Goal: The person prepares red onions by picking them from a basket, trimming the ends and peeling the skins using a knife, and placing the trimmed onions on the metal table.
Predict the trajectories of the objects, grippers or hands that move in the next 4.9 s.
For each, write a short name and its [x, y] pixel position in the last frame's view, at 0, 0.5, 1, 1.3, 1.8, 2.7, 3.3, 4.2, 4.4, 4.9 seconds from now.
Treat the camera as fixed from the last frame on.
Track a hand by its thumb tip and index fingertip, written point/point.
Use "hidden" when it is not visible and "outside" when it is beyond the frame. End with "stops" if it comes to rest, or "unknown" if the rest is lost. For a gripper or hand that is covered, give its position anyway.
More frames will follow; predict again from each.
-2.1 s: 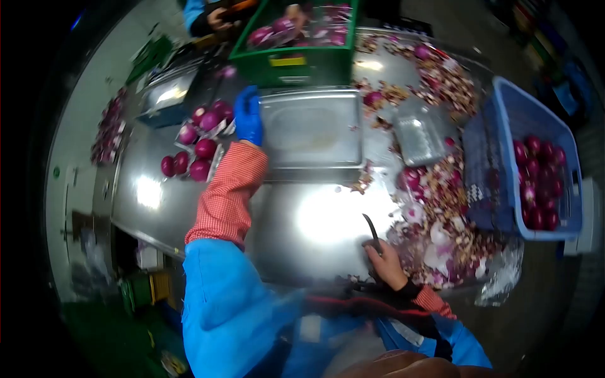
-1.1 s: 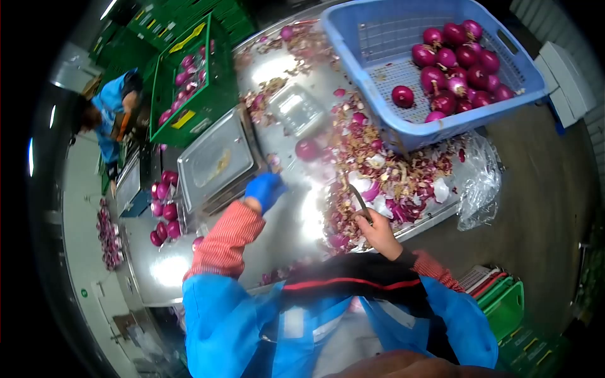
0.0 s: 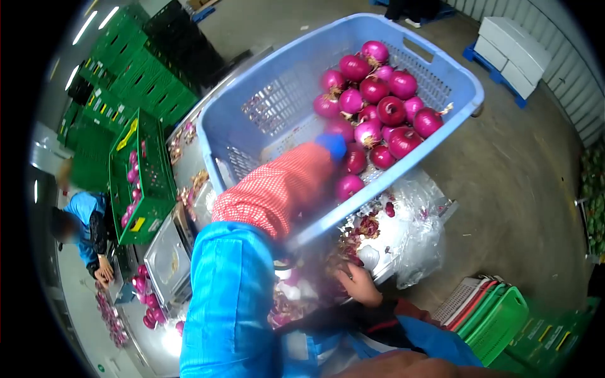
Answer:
curved paring knife: [344, 268] [367, 282] [315, 307] [300, 316] [318, 310] [309, 303] [308, 310] [297, 324] [308, 318] [311, 308]
dark red onion: hidden [307, 179] [287, 318] [276, 317] [289, 319] [285, 315] [282, 319] [286, 327] [283, 329] [290, 323]
left hand: [349, 153]/[344, 151] [264, 182]/[285, 167] [279, 330]/[291, 300] [259, 322]/[278, 303] [265, 315]/[291, 302] [275, 321]/[276, 290] [282, 336]/[272, 297] [286, 346]/[283, 307] [280, 347]/[282, 307] [279, 334]/[288, 302]
right hand: [338, 275]/[338, 267] [350, 288]/[352, 277] [300, 318]/[309, 291] [312, 323]/[308, 314] [328, 309]/[318, 300] [301, 317]/[303, 299] [312, 322]/[313, 306] [316, 323]/[308, 317] [324, 320]/[317, 311] [309, 319]/[312, 303]

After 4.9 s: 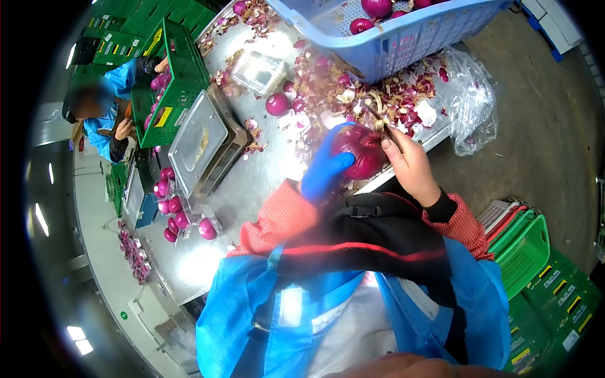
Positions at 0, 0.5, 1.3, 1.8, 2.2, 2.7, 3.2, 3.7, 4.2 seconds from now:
curved paring knife: [386, 129] [404, 137] [337, 134] [327, 150] [324, 154] [317, 166] [334, 160] [343, 156] [388, 138]
dark red onion: [358, 152] [342, 141] [310, 156] [201, 144] [204, 141] [204, 141] [206, 134] [296, 193] [296, 193]
left hand: [350, 154]/[357, 124] [346, 154]/[334, 111] [297, 157]/[307, 134] [212, 149]/[200, 128] [171, 166]/[165, 165] [171, 159]/[160, 155] [213, 138]/[201, 124] [289, 181]/[283, 155] outside
right hand: [384, 142]/[385, 127] [404, 143]/[406, 126] [333, 154]/[333, 138] [322, 167]/[320, 160] [326, 174]/[325, 168] [322, 185]/[322, 178] [336, 178]/[335, 176] [341, 166]/[344, 165] [384, 143]/[381, 135]

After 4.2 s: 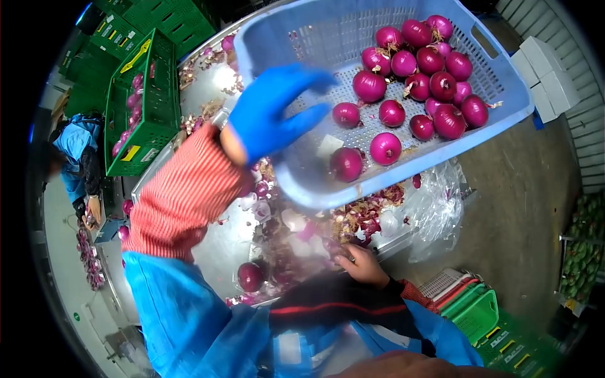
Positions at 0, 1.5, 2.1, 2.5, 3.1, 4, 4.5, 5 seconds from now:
curved paring knife: [344, 252] [382, 265] [329, 257] [303, 288] [341, 266] [302, 288] [319, 285] [316, 267]
bright purple onion: [385, 148] [328, 252] [273, 298] [276, 293] [276, 286] [285, 309] [289, 302] [275, 284]
left hand: [320, 110]/[328, 81] [282, 250]/[340, 198] [248, 306]/[279, 262] [276, 313]/[271, 254] [271, 302]/[273, 251] [286, 319]/[293, 277] [301, 315]/[296, 274] [288, 299]/[272, 252]
right hand: [339, 259]/[338, 248] [379, 273]/[384, 261] [338, 265]/[335, 255] [319, 290]/[315, 280] [336, 277]/[344, 260] [323, 288]/[317, 281] [307, 297]/[312, 275] [308, 283]/[309, 263]

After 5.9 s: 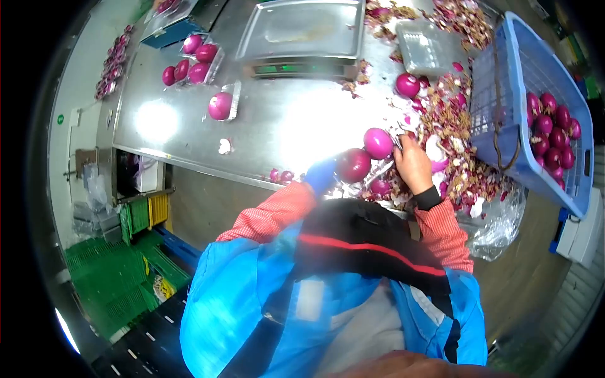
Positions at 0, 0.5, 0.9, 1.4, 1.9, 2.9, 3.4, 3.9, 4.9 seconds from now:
curved paring knife: [397, 141] [349, 103] [366, 127] [380, 125] [395, 137] [438, 176] [453, 193] [466, 196] [535, 234]
dark red onion: [353, 165] [268, 125] [220, 39] [238, 12] [238, 12] [238, 12] [238, 12] hidden hidden
bright purple onion: [378, 143] [280, 86] [221, 22] [227, 11] [227, 11] [227, 11] [227, 11] hidden hidden
red onion with loose skin: hidden hidden hidden hidden hidden hidden [542, 157] [484, 154] [529, 213]
clear plastic tray: [365, 158] [271, 108] [219, 33] [234, 12] [234, 12] [234, 12] [234, 12] hidden hidden
clear plastic tray: [422, 47] [422, 47] [422, 47] [422, 47] [421, 42] [385, 133] [398, 153] stops
left hand: [340, 161]/[344, 160] [265, 131]/[274, 131] [208, 49]/[216, 50] [235, 21]/[224, 29] [436, 67]/[434, 57] [395, 151]/[385, 140] [537, 110]/[544, 100] [492, 153]/[496, 149] [523, 228]/[533, 179]
right hand: [398, 150]/[403, 140] [337, 120]/[340, 111] [354, 143]/[355, 143] [371, 140]/[372, 141] [386, 145]/[387, 144] [431, 185]/[429, 182] [450, 193]/[449, 188] [465, 194]/[464, 190] [533, 241]/[528, 212]

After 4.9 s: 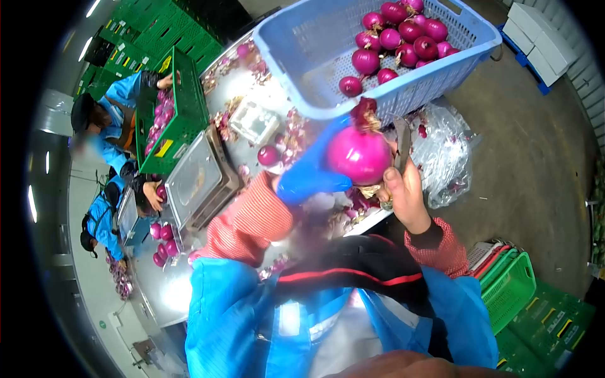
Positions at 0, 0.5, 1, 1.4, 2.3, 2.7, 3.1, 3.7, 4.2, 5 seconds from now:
curved paring knife: [401, 153] [344, 204] [360, 192] [342, 201] [375, 194] [364, 190] [338, 206] [350, 194] [337, 205] [379, 176]
red onion with loose skin: [359, 155] [322, 212] [320, 203] [323, 207] [323, 203] [328, 194] [327, 214] [331, 215] [265, 222] hidden
left hand: [347, 181]/[344, 123] [318, 216]/[325, 194] [322, 212]/[319, 173] [329, 216]/[325, 178] [325, 205]/[327, 174] [340, 216]/[323, 164] [321, 218]/[333, 190] [340, 231]/[342, 194] [281, 232]/[266, 207] [389, 61]/[397, 48]
right hand: [389, 168]/[377, 147] [362, 211]/[358, 199] [372, 200]/[369, 188] [360, 203]/[358, 196] [360, 211]/[353, 209] [355, 189]/[348, 192] [356, 204]/[351, 195] [346, 210]/[350, 196] [335, 221]/[338, 208] [372, 181]/[374, 175]

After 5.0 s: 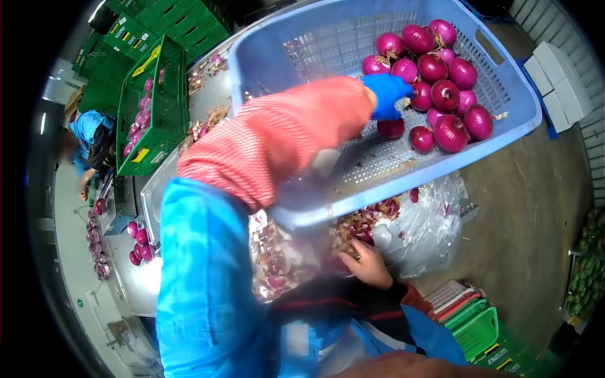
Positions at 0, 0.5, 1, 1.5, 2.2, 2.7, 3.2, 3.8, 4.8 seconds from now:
curved paring knife: [352, 250] [375, 245] [373, 268] [295, 281] [327, 257] [316, 270] [301, 280] [309, 278] [244, 243]
small red onion: [390, 127] [403, 125] [291, 267] [263, 306] [277, 284] [291, 283] [287, 273] [290, 277] [231, 256]
left hand: [396, 115]/[411, 97] [398, 143]/[409, 126] [271, 293]/[314, 223] [241, 307]/[283, 288] [269, 293]/[282, 259] [295, 306]/[289, 260] [298, 290]/[280, 258] [302, 299]/[283, 263] [232, 279]/[230, 271]
right hand: [342, 255]/[346, 247] [366, 246]/[367, 242] [367, 273]/[366, 264] [312, 289]/[299, 278] [313, 268]/[322, 258] [316, 272]/[306, 273] [316, 288]/[313, 277] [298, 290]/[306, 271] [246, 254]/[250, 236]

